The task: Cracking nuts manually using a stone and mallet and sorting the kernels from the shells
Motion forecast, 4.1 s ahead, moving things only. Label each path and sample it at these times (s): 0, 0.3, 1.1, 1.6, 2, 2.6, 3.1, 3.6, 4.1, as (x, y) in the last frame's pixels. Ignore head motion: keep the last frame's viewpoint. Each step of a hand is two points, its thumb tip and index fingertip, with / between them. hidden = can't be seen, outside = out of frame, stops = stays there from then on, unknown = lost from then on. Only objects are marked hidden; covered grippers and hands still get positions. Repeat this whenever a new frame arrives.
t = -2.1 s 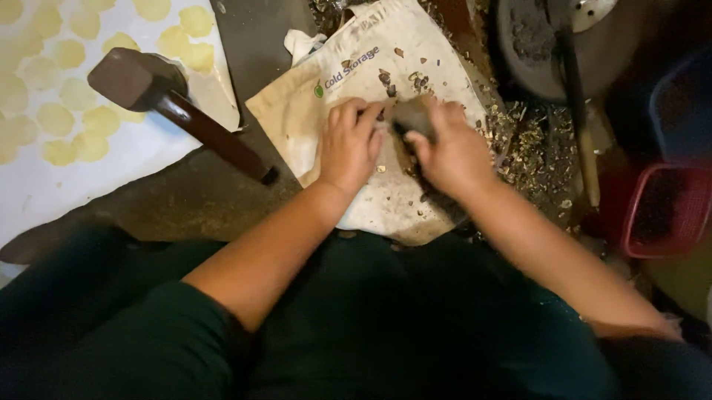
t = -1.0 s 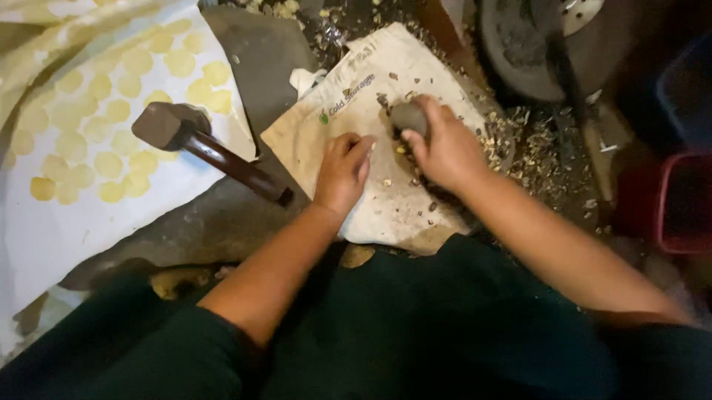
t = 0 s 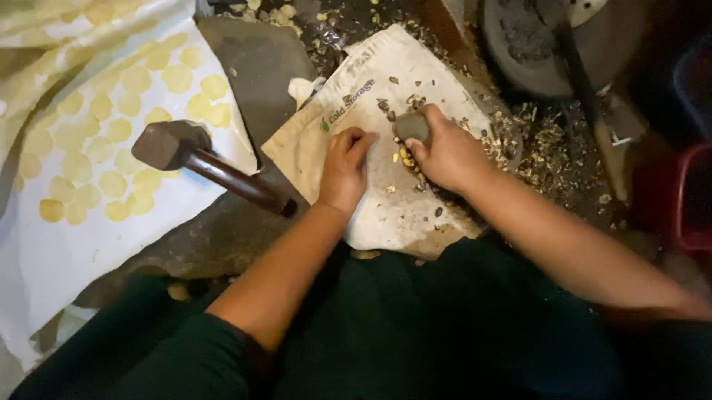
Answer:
rounded grey stone: (412, 127) (406, 145) (397, 129) (451, 112) stops
left hand: (366, 152)/(376, 139) (385, 140)/(383, 110) (398, 173)/(375, 127) (384, 182)/(391, 152) (405, 172)/(419, 162) (406, 157)/(413, 152) (392, 163)/(387, 155) (396, 156)/(403, 160) (402, 178)/(404, 173)
right hand: (410, 149)/(419, 121) (406, 168)/(406, 135) (399, 151)/(405, 118) (451, 152)/(453, 141) (438, 189)/(439, 181) (432, 199)/(433, 188) (418, 176)/(418, 170) (418, 167)/(414, 156) (419, 170)/(416, 166)

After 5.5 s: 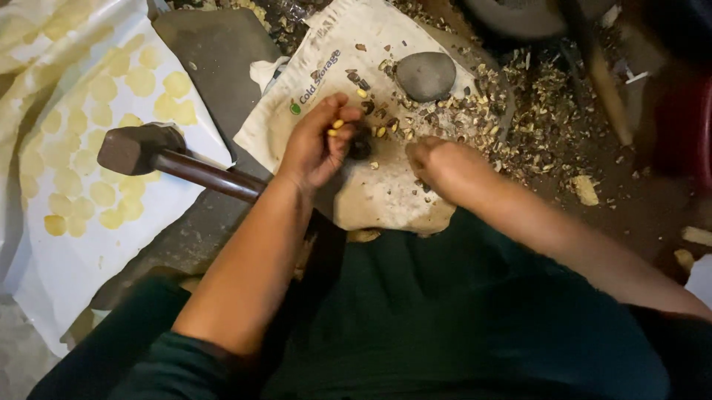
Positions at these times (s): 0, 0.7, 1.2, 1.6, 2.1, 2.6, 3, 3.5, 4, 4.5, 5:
mallet with dark brown handle: (165, 160) (165, 160) (165, 160) (165, 160) (165, 160) (165, 160) (165, 160) (165, 160) (165, 160) (154, 160) (227, 151)
handful of yellow kernels: (335, 128) hidden hidden (363, 137) (380, 144) (417, 159) (402, 158) (402, 161) (200, 104) (155, 145) (122, 175)
left hand: (333, 102)/(343, 101) (356, 145)/(361, 136) (354, 134)/(363, 125) (386, 143)/(379, 133) (369, 110)/(389, 124) (412, 121)/(463, 102) (397, 120)/(428, 119) (398, 124)/(425, 135) (215, 71)/(239, 77) (109, 177)/(105, 173) (107, 172)/(104, 170)
right hand: (417, 177)/(418, 169) (378, 135)/(375, 138) (372, 113)/(367, 80) (427, 165)/(423, 154) (436, 149)/(433, 147) (474, 83)/(467, 74) (431, 129)/(423, 113) (426, 135)/(426, 127) (437, 146)/(427, 129) (171, 178)/(183, 147) (237, 164)/(258, 151)

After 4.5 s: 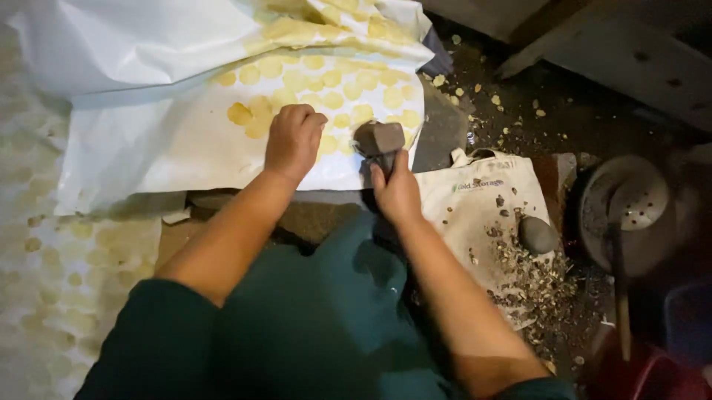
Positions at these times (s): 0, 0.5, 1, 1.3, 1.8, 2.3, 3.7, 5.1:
mallet with dark brown handle: (380, 151) (419, 183) (480, 156) (427, 157) (429, 139) (463, 137) (376, 175) (362, 188)
handful of yellow kernels: (386, 145) (337, 138) (293, 132) stops
left hand: (320, 127)/(322, 123) (338, 129)/(337, 126) (393, 156)/(401, 136) (314, 133)/(313, 124) (317, 131)/(314, 111) (373, 161)/(372, 155) (340, 147)/(337, 143) (288, 140)/(293, 137)
right hand: (373, 167)/(393, 157) (407, 192)/(427, 196) (449, 184)/(451, 181) (410, 170)/(427, 177) (416, 160)/(430, 162) (451, 161)/(457, 164) (367, 194)/(391, 190) (357, 207)/(380, 202)

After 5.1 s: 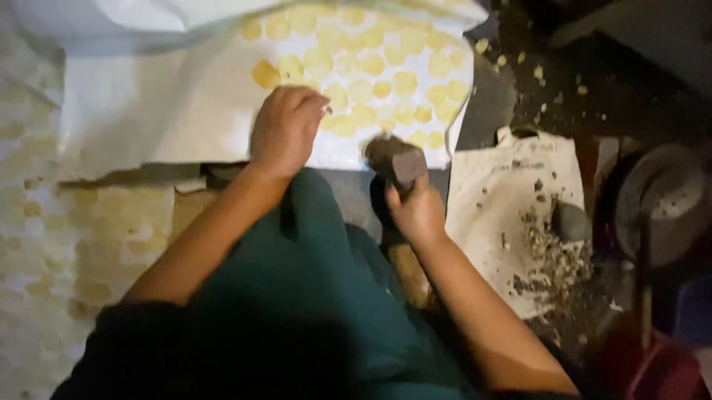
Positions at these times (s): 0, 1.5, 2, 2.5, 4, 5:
mallet with dark brown handle: (397, 167) (415, 156) (401, 148) (407, 148) (364, 149) (406, 140)
white plastic sheet with yellow discs: (267, 78) (267, 78) (267, 78) (267, 78) (267, 78) (291, 92)
left hand: (322, 109)/(326, 107) (284, 82)/(291, 71) (59, 57)/(50, 56) (320, 122)/(329, 126) (317, 131)/(315, 97) (346, 110)/(347, 103)
right hand: (389, 187)/(413, 182) (401, 177)/(419, 166) (393, 166)/(414, 152) (399, 174)/(416, 165) (368, 183)/(381, 178) (394, 153)/(420, 153)

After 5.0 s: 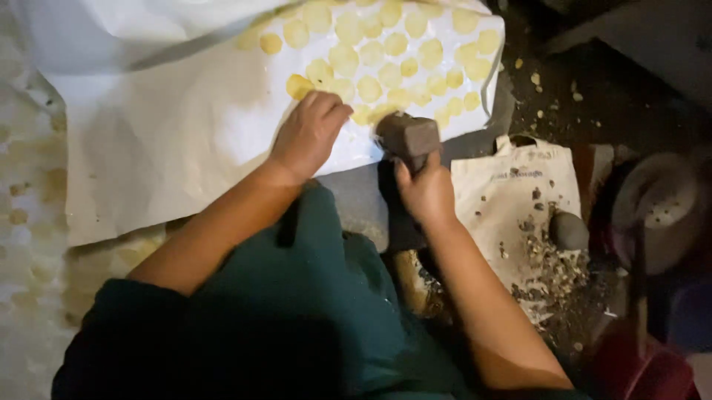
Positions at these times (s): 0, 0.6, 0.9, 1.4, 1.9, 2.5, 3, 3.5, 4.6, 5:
mallet with dark brown handle: (409, 144) (412, 142) (506, 109) (384, 146) (500, 100) (502, 126) (354, 143) (354, 135) (344, 116) (335, 125)
left hand: (348, 113)/(350, 106) (345, 132)/(350, 122) (362, 140)/(371, 104) (335, 159)/(335, 147) (341, 146)/(342, 143) (334, 150)/(336, 120) (298, 119)/(301, 105) (269, 125)/(270, 120) (270, 109)/(277, 93) (271, 108)/(279, 94)
right hand: (396, 158)/(422, 157) (399, 158)/(419, 155) (461, 146)/(464, 161) (382, 168)/(403, 156) (434, 150)/(447, 141) (433, 161)/(433, 208) (351, 171)/(374, 161) (353, 166)/(376, 158) (343, 139)/(368, 134) (338, 156)/(360, 149)

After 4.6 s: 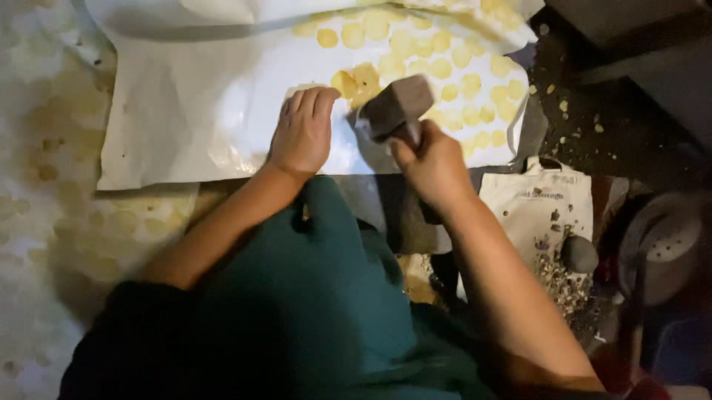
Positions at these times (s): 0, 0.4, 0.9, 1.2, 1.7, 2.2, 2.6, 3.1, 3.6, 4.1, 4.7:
mallet with dark brown handle: (398, 118) (386, 126) (448, 125) (502, 90) (491, 111) stops
long-handled perforated ladle: (639, 298) (639, 298) (639, 298) (639, 298) (639, 298) (639, 298) (645, 286) (659, 316) (679, 314) (665, 305) (663, 310)
white plastic sheet with yellow discs: (332, 87) (332, 87) (342, 79) (357, 77) (375, 67) (468, 94) stops
left hand: (329, 102)/(338, 87) (329, 100)/(340, 89) (358, 110)/(358, 61) (405, 118)/(398, 65) (380, 140)/(392, 89) (538, 224)/(590, 239) (540, 257)/(559, 232) (531, 291)/(555, 273) (531, 288)/(550, 270) stops
right hand: (391, 140)/(414, 138) (381, 155)/(402, 151) (436, 149)/(442, 148) (484, 111)/(495, 114) (533, 186)/(556, 174) (536, 275)/(551, 264) (635, 319)/(643, 320) (650, 355)/(652, 343) (652, 359)/(668, 344) (653, 351)/(654, 337) (634, 355)/(647, 340)

